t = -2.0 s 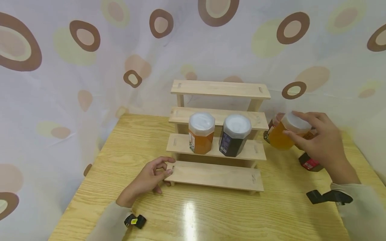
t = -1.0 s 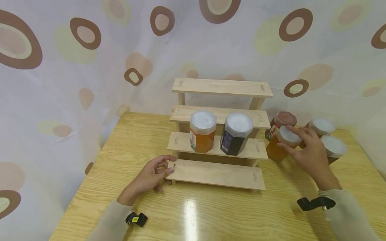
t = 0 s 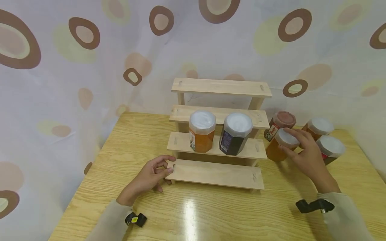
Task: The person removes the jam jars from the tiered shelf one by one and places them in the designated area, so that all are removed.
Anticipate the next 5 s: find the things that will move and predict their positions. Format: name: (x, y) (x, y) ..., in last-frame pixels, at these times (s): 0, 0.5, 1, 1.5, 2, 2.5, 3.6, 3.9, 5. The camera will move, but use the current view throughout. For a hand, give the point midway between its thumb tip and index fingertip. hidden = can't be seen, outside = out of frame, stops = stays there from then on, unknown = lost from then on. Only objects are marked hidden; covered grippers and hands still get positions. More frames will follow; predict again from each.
dark jam jar with purple label: (235, 134) (235, 134) (235, 134) (235, 134) (235, 134) (237, 134) (288, 136) (306, 141) (325, 167)
right hand: (283, 138) (287, 131) (273, 128) (249, 129) (237, 131) (238, 130) (293, 131) (309, 136) (331, 162)

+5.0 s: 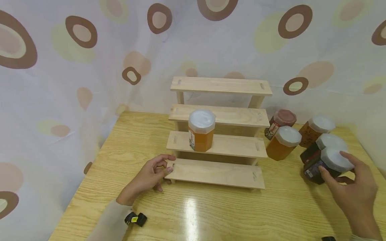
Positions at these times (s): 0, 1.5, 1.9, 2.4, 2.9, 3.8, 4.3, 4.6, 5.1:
dark jam jar with purple label: (326, 166) (337, 176) stops
orange jam jar with white label: (201, 131) (201, 131) (201, 131) (201, 131) (201, 131) (201, 130) (201, 130) (208, 134) (239, 137)
right hand: (331, 160) (342, 159) (336, 148) (278, 132) (239, 129) (206, 129) (205, 127) (211, 130) (242, 136)

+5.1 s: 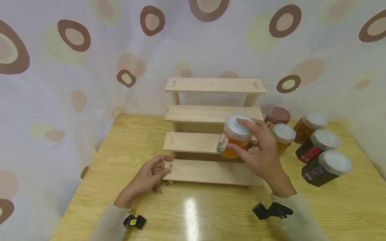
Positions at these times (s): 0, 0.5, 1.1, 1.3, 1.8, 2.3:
orange jam jar with white label: (235, 136) (277, 138) (293, 151) (288, 155) (285, 161) (284, 160)
right hand: (237, 134) (279, 136) (294, 146) (291, 151) (287, 157) (286, 156)

